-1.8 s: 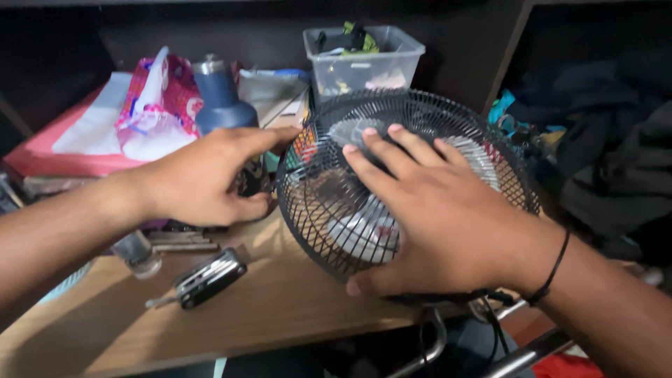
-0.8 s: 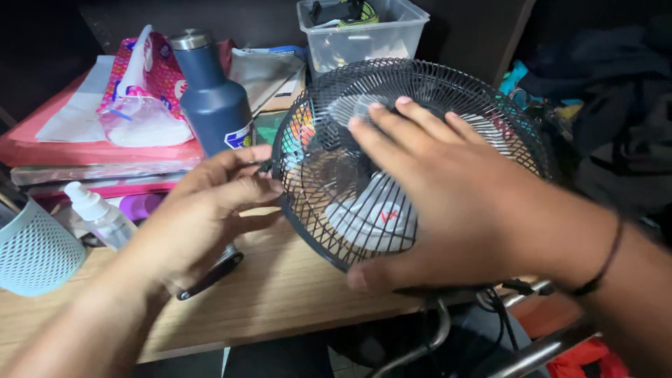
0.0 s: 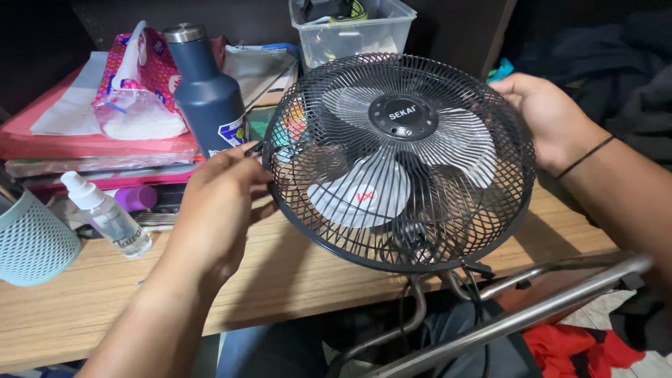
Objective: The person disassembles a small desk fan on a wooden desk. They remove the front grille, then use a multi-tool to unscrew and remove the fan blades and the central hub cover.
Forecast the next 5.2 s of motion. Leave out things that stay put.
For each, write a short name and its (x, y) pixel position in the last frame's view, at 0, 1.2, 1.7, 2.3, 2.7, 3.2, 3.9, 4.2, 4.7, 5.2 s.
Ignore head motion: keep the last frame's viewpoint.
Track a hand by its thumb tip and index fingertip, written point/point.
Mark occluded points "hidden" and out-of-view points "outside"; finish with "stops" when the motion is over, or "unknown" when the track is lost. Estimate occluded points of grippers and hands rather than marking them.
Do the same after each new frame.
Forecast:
black desk fan with silver blades: (399, 160) (400, 153) (405, 159) (433, 163) (423, 165) (417, 166) (403, 157) (392, 152) (415, 148) (502, 70)
black wire front fan grille: (402, 119) (417, 104) (422, 113) (430, 120) (424, 127) (424, 117) (405, 110) (389, 104) (419, 102) (525, 22)
left hand: (257, 154)/(269, 145) (458, 148)/(414, 50) (451, 118)/(404, 31) (390, 244)/(348, 120) (407, 293)/(456, 158) (408, 280)/(450, 155) (324, 137)/(304, 139) (318, 138)/(285, 130) (345, 120)/(278, 110) (437, 15)/outside
right hand: (493, 82)/(465, 99) (484, 71)/(457, 86) (504, 71)/(471, 92) (487, 270)/(538, 246) (427, 360)/(473, 291) (454, 289)/(470, 295) (472, 259)/(479, 261) (500, 120)/(492, 137) (505, 125)/(481, 139) (643, 44)/(616, 43)

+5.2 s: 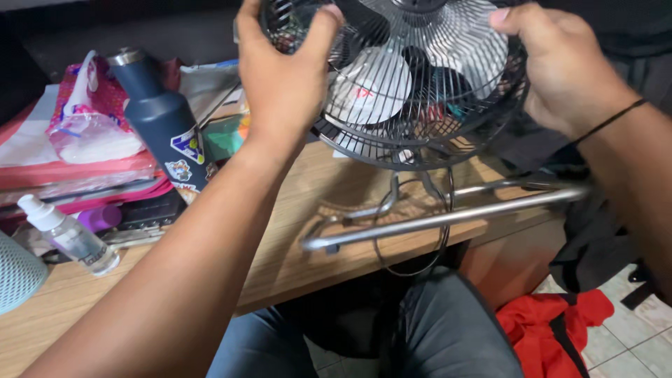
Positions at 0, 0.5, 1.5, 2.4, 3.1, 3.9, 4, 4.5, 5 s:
black desk fan with silver blades: (410, 58) (439, 22) (455, 43) (454, 45) (249, 200) stops
black wire front fan grille: (415, 16) outside (474, 63) (490, 57) (208, 237) (44, 336) (124, 292) (182, 279) (177, 295)
black folding multi-tool: (158, 256) (158, 256) (158, 256) (158, 256) (158, 256) (158, 256) (158, 256) (160, 260) (63, 312)
left hand: (330, 13)/outside (359, 33)/outside (386, 81)/(303, 28) (381, 87)/(291, 43) (108, 286)/outside outside (30, 355)/outside (131, 300)/(100, 278) (41, 351)/(7, 324)
right hand: (500, 23)/(486, 26) (516, 54)/(539, 5) (516, 101)/(552, 33) (547, 81)/(563, 40) (376, 220)/(409, 143) (268, 231)/(248, 193) (278, 230)/(255, 189) (312, 232)/(288, 189) (302, 239)/(282, 199)

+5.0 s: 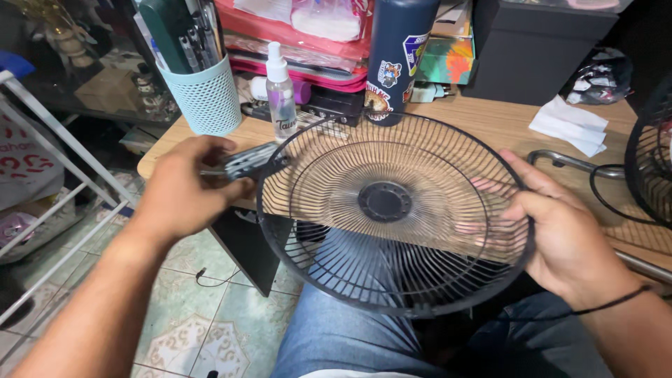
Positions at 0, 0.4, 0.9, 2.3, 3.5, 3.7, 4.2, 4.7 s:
black desk fan with silver blades: (653, 152) (653, 152) (653, 152) (653, 152) outside outside outside outside
black wire front fan grille: (384, 202) (369, 193) (363, 190) (361, 193) (419, 203) stops
black folding multi-tool: (255, 162) (219, 159) (228, 158) stops
light blue mesh pen holder: (204, 97) (204, 97) (204, 97) (197, 83) (432, 130) stops
left hand: (245, 187)/(229, 151) (218, 181)/(191, 151) (226, 128)/(205, 112) (262, 121)/(240, 95) outside outside outside (610, 242)/(628, 252)
right hand: (510, 210)/(494, 155) (485, 202)/(477, 146) (474, 197)/(470, 143) (444, 185)/(436, 161) outside outside outside outside

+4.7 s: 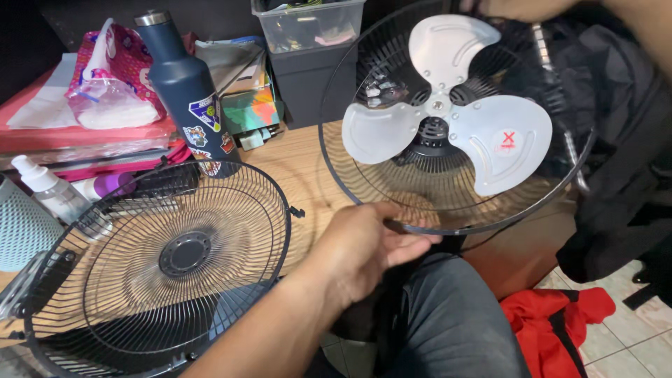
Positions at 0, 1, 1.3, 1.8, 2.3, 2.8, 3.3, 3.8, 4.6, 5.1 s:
black desk fan with silver blades: (438, 113) (409, 110) (402, 113) (415, 135) (405, 116) (400, 117) (395, 118) (398, 116) (398, 126) (402, 135)
left hand: (387, 209)/(407, 210) (416, 204)/(419, 201) (404, 204)/(403, 198) (387, 218)/(374, 212) (372, 188)/(383, 203) (362, 173)/(376, 188) (361, 154)/(367, 172) (350, 130)/(355, 137) (329, 149)/(341, 157) (288, 117)/(243, 114)
right hand: (467, 17)/(452, 14) (445, 45)/(445, 51) (443, 30)/(442, 41) (465, 45)/(459, 49) (443, 56)/(449, 64) (453, 78)/(448, 81) (458, 85)/(450, 91) (464, 82)/(459, 95) (472, 98)/(463, 105) (494, 95)/(499, 79)

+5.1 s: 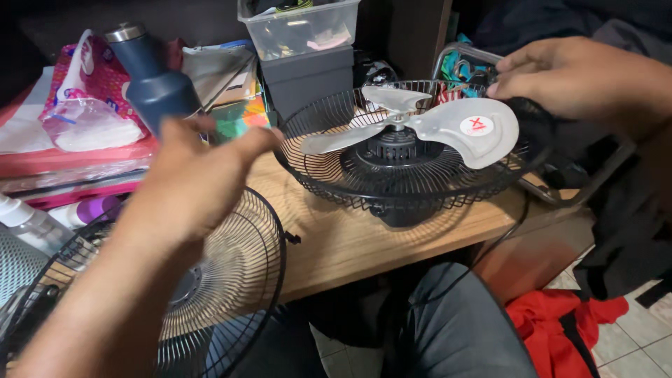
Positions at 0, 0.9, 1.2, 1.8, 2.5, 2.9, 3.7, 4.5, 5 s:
black desk fan with silver blades: (399, 139) (409, 133) (406, 133) (411, 145) (403, 138) (404, 140) (407, 142) (328, 181) (328, 181)
left hand: (274, 129)/(227, 127) (364, 122)/(372, 101) (380, 124)/(401, 105) (416, 131)/(393, 114) (369, 108)/(387, 109) (384, 108)/(396, 111) (401, 125)/(389, 123) outside/(23, 100) outside
right hand: (496, 91)/(501, 73) (487, 113)/(478, 98) (467, 112)/(450, 89) (468, 116)/(444, 95) (473, 118)/(450, 107) (475, 115)/(447, 105) (438, 138)/(433, 115) (136, 120)/(96, 44) (20, 302)/outside

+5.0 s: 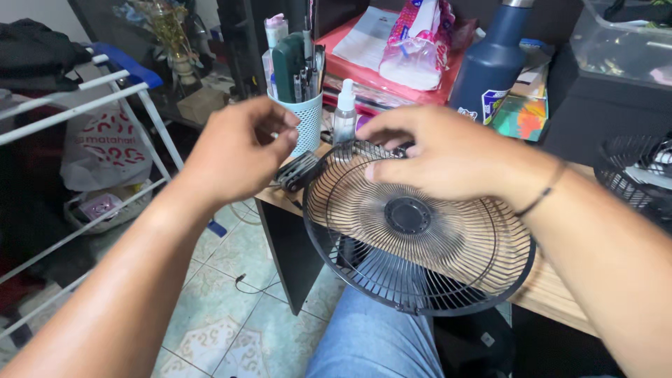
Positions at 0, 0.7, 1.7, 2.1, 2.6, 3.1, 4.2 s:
black folding multi-tool: (298, 171) (298, 169) (476, 110) outside outside outside outside
left hand: (295, 139)/(291, 126) (295, 190)/(274, 165) (428, 61)/(449, 114) outside outside outside outside
right hand: (370, 176)/(359, 137) (348, 192)/(338, 163) (538, 90)/(492, 104) outside outside outside outside

